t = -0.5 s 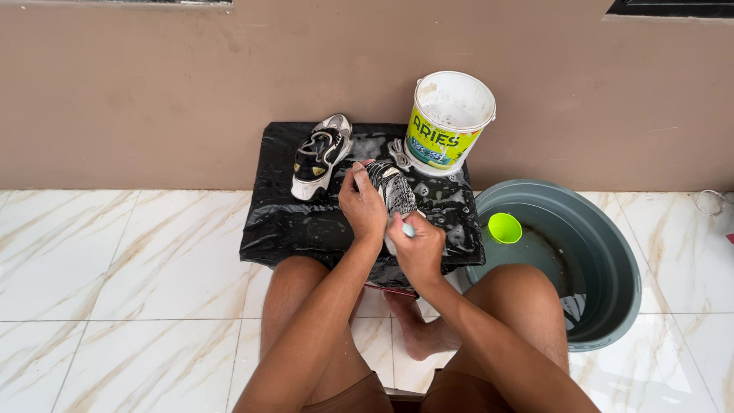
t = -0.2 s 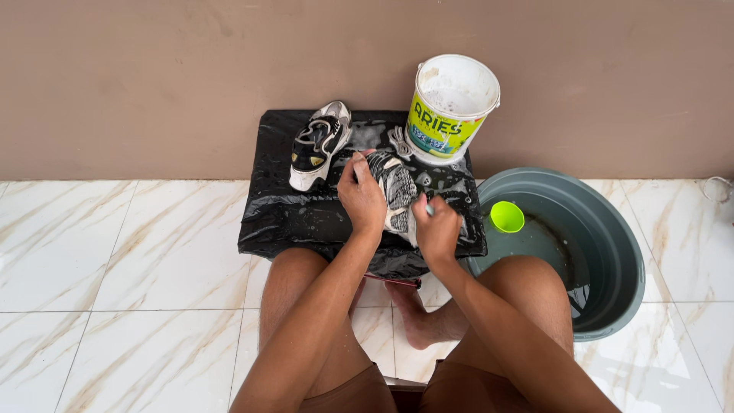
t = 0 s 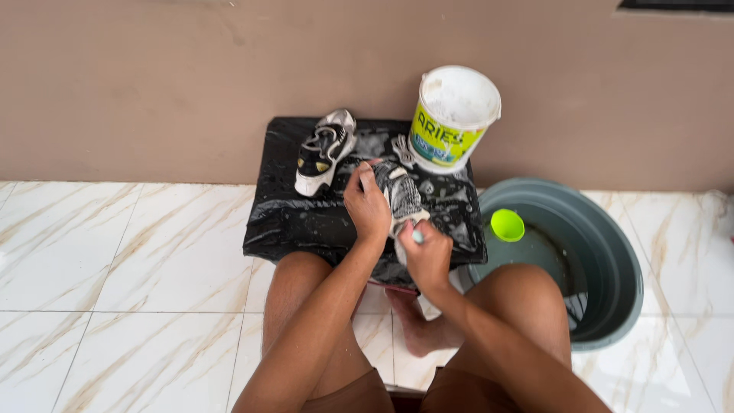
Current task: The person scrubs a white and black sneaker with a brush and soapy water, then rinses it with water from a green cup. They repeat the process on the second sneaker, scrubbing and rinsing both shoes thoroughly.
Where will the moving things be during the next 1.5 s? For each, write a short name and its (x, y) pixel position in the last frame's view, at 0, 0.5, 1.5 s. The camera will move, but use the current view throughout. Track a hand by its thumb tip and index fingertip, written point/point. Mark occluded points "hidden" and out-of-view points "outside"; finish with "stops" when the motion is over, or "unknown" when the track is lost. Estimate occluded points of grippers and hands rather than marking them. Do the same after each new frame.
soapy white and black sneaker: (400, 196) (398, 193) (416, 201)
light blue scrub brush: (416, 235) (415, 218) (448, 188)
left hand: (357, 164)/(375, 157) (366, 164)/(382, 159) (395, 150)/(418, 155)
right hand: (408, 223)/(417, 242) (407, 209)/(411, 228) (443, 171)/(443, 194)

